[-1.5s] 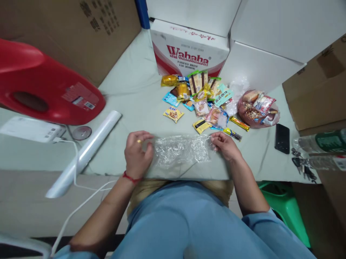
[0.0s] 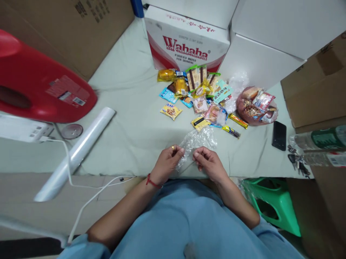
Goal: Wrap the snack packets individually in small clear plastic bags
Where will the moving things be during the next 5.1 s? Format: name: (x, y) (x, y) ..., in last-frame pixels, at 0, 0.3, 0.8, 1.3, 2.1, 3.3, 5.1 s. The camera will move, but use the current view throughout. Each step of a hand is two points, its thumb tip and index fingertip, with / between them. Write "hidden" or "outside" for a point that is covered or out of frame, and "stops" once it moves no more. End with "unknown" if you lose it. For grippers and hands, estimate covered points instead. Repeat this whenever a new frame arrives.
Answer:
clear plastic bag: (195, 145) (195, 147) (195, 146) (197, 147) (207, 152) (189, 146) (168, 144)
left hand: (188, 149)/(183, 156) (188, 147)/(187, 153) (187, 174)/(187, 165) (194, 176)/(192, 164) (192, 165)/(188, 166) (155, 146)/(152, 151) (166, 141)/(166, 146)
right hand: (194, 153)/(194, 157) (186, 164)/(189, 166) (192, 162)/(190, 157) (199, 159)/(197, 158) (210, 167)/(206, 166) (203, 156)/(204, 161) (250, 122)/(253, 121)

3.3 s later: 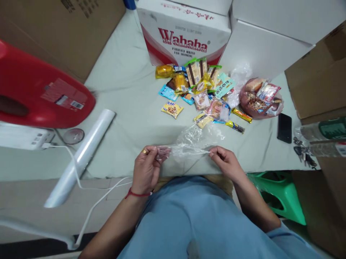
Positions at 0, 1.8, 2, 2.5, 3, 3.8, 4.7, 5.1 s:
clear plastic bag: (194, 144) (173, 142) (166, 141) hidden hidden (184, 147) (192, 147) (188, 152)
wrapped pink bowl of snacks: (261, 99) (263, 97) (284, 103) (289, 81) (291, 76) (297, 64) (297, 64) hidden
left hand: (159, 146)/(156, 152) (169, 140)/(170, 146) (165, 141)/(167, 143) unknown
right hand: (209, 154)/(209, 158) (255, 116)/(257, 114) (270, 117)/(272, 117) (276, 93)/(280, 90) (278, 90)/(280, 88) (199, 120)/(201, 125) (224, 123)/(225, 128) (178, 136)/(175, 138)

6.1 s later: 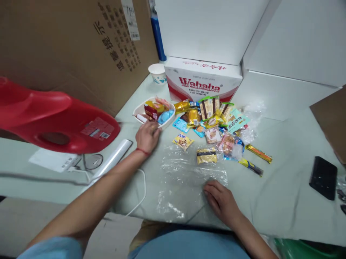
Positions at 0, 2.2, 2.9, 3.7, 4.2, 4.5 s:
clear plastic bag: (187, 181) (200, 177) (191, 185) (189, 183) (189, 180) (193, 181)
white square bowl: (155, 115) (146, 140) stops
left hand: (159, 127)/(159, 128) (209, 197)/(210, 193) (168, 180)/(171, 178) (167, 187)/(169, 164) (167, 187)/(164, 163) (161, 183)/(164, 168)
right hand: (208, 193)/(202, 191) (195, 202)/(186, 196) (219, 209)/(204, 196) (207, 185)/(205, 167) (206, 207)/(195, 197) outside

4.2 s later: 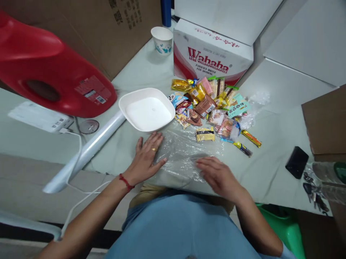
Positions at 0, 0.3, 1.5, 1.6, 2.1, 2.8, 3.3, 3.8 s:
clear plastic bag: (187, 155) (190, 156) (189, 160) (190, 161) (193, 160) (188, 163) stops
brown snack packet: (205, 106) (205, 106) (205, 106) (205, 106) (205, 106) (205, 106) (203, 106) (186, 163)
left hand: (166, 158)/(165, 136) (159, 154)/(163, 141) (170, 164)/(177, 153) (169, 163)/(176, 152) (170, 161)/(176, 149) (170, 166)/(174, 150) stops
right hand: (202, 174)/(193, 166) (181, 217)/(174, 215) (190, 195)/(187, 194) (196, 200)/(193, 203) (181, 180)/(182, 181) (209, 175)/(204, 167) (202, 109)/(195, 105) (187, 170)/(181, 155)

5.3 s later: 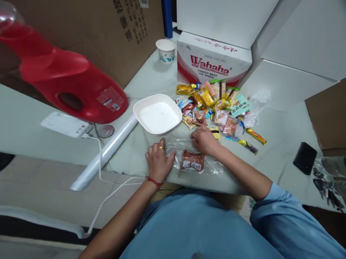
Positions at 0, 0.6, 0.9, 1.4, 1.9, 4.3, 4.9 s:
clear plastic bag: (195, 157) (189, 160) (200, 159) (199, 160) (189, 152) (276, 123) (276, 123)
clear plastic bag: (239, 131) (239, 131) (239, 131) (239, 131) (239, 131) (238, 133) (197, 157)
brown snack packet: (192, 161) (191, 160) (194, 159) (193, 158) (189, 152) (276, 123) (276, 123)
left hand: (173, 151)/(163, 140) (167, 155)/(167, 156) (189, 165)/(199, 159) (191, 171)/(199, 161) (165, 164)/(173, 158) (180, 168)/(190, 171) (200, 157)/(195, 153)
right hand: (195, 141)/(191, 139) (195, 173)/(182, 166) (197, 174)/(185, 170) (209, 158)/(211, 160) (178, 169)/(180, 158) (241, 136)/(241, 132) (204, 157)/(197, 154)

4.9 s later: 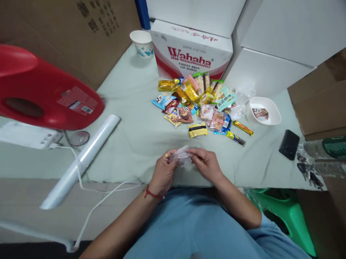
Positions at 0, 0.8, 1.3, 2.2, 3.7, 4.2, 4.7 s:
clear plastic bag: (183, 156) (190, 156) (194, 156) (191, 154) (183, 153) (186, 149) (184, 154)
left hand: (185, 156)/(182, 152) (178, 150)/(174, 154) (175, 148)/(178, 153) (162, 159)/(161, 160) (160, 151)/(165, 153) (153, 167)/(167, 157) (160, 167)/(157, 177)
right hand: (190, 155)/(183, 153) (207, 150)/(203, 150) (205, 148)/(203, 149) (223, 136)/(222, 140) (198, 160)/(197, 155) (214, 164)/(207, 165) (221, 155)/(213, 156)

